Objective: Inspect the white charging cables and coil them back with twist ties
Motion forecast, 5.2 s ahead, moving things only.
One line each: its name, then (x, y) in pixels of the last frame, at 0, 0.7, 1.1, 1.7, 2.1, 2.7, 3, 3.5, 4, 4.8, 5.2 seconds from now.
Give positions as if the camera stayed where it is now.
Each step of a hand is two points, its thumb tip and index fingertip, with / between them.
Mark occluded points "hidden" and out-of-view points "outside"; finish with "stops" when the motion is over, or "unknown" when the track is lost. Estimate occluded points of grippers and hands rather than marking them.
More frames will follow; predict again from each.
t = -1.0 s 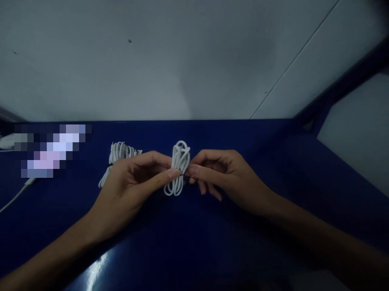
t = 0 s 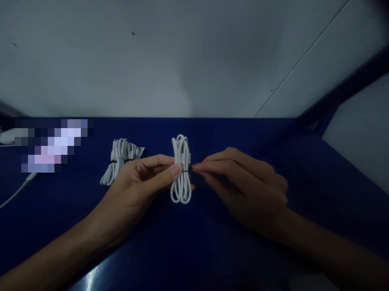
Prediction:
coiled white charging cable: (181, 169) (182, 165) (181, 168) (182, 169) (179, 172) (168, 164) (141, 139) (150, 155) (161, 170) (178, 181) (186, 179)
left hand: (183, 167)/(189, 171) (188, 171)/(184, 171) (188, 172)/(184, 170) (188, 174)/(185, 169) (186, 176)/(184, 175) (183, 161)/(181, 165) (158, 134)/(157, 137) (165, 147)/(166, 148) (169, 156)/(179, 153) (179, 159)/(202, 156) (196, 181)/(207, 176)
right hand: (201, 169)/(189, 179) (190, 174)/(190, 174) (198, 170)/(191, 179) (194, 172)/(193, 176) (190, 175)/(192, 179) (185, 184)/(192, 191) (187, 194)/(192, 201) (195, 169)/(202, 175) (197, 165)/(203, 167) (187, 170)/(180, 174) (191, 164)/(190, 167)

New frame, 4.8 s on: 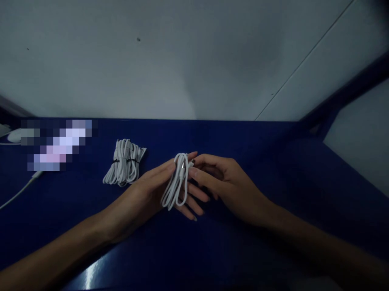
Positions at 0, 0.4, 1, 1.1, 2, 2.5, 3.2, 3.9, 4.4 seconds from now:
coiled white charging cable: (178, 180) (186, 179) (184, 177) (186, 177) (182, 184) (180, 184) (181, 184) (180, 180) (183, 184)
left hand: (180, 159)/(203, 157) (196, 181)/(207, 177) (190, 171)/(206, 178) (189, 171)/(205, 175) (187, 167)/(174, 159) (190, 176)/(182, 168) (190, 184)/(188, 166) (182, 168)/(189, 166) (177, 161)/(180, 170)
right hand: (187, 170)/(180, 174) (192, 164)/(191, 168) (185, 173)/(189, 176) (186, 173)/(190, 177) (185, 173)/(181, 174) (184, 172)/(180, 175) (182, 179)/(178, 179) (185, 172)/(182, 172) (186, 169)/(188, 174)

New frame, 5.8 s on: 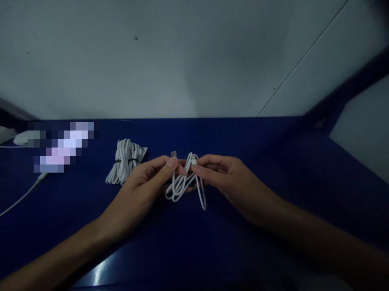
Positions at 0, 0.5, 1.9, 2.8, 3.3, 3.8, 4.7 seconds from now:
coiled white charging cable: (187, 179) (189, 178) (193, 175) (195, 180) (196, 178) (197, 179) (194, 174)
left hand: (181, 160)/(189, 174) (184, 167)/(183, 154) (184, 170)/(186, 166) (179, 160)/(190, 179) (182, 169)/(187, 179) (193, 182)/(194, 167) (189, 171)/(193, 168)
right hand: (187, 166)/(185, 170) (189, 168)/(190, 170) (191, 166)/(192, 168) (189, 167)/(192, 172) (192, 165)/(194, 169) (193, 162)/(193, 167) (195, 156)/(201, 168)

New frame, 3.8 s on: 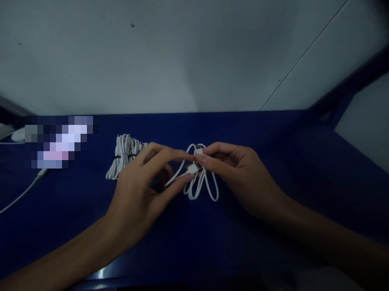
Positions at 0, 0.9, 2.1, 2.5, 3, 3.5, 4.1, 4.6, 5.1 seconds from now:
coiled white charging cable: (198, 173) (195, 168) (192, 167) (191, 168) (189, 171) (193, 173) stops
left hand: (194, 176)/(195, 161) (190, 165)/(193, 162) (187, 160)/(196, 159) (187, 163)/(198, 163) (186, 166)/(195, 162) (189, 168)/(197, 168) (190, 164)/(199, 166) (189, 165)/(197, 164) (185, 166)/(197, 166)
right hand: (193, 156)/(194, 161) (196, 149)/(202, 162) (198, 152)/(198, 161) (193, 156)/(198, 166) (192, 160)/(191, 163) (194, 166)/(195, 167) (192, 161)/(196, 167) (193, 160)/(197, 167) (192, 165)/(197, 169)

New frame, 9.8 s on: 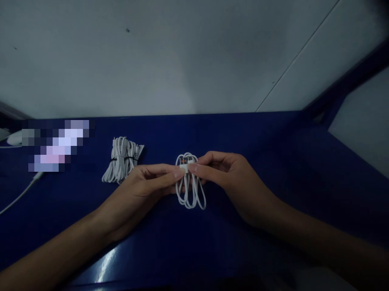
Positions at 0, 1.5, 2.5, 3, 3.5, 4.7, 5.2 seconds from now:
coiled white charging cable: (190, 180) (190, 181) (190, 182) (190, 181) (192, 180) (182, 190) (181, 190)
left hand: (182, 172)/(194, 171) (180, 171)/(193, 169) (181, 171)/(195, 169) (181, 171)/(193, 170) (183, 169)/(194, 169) (178, 181)/(184, 181) (177, 180)/(183, 179)
right hand: (186, 168)/(192, 173) (186, 171)/(190, 173) (186, 172)/(191, 173) (187, 171)/(191, 173) (185, 172)/(192, 171) (175, 182)/(185, 182) (176, 183)/(186, 180)

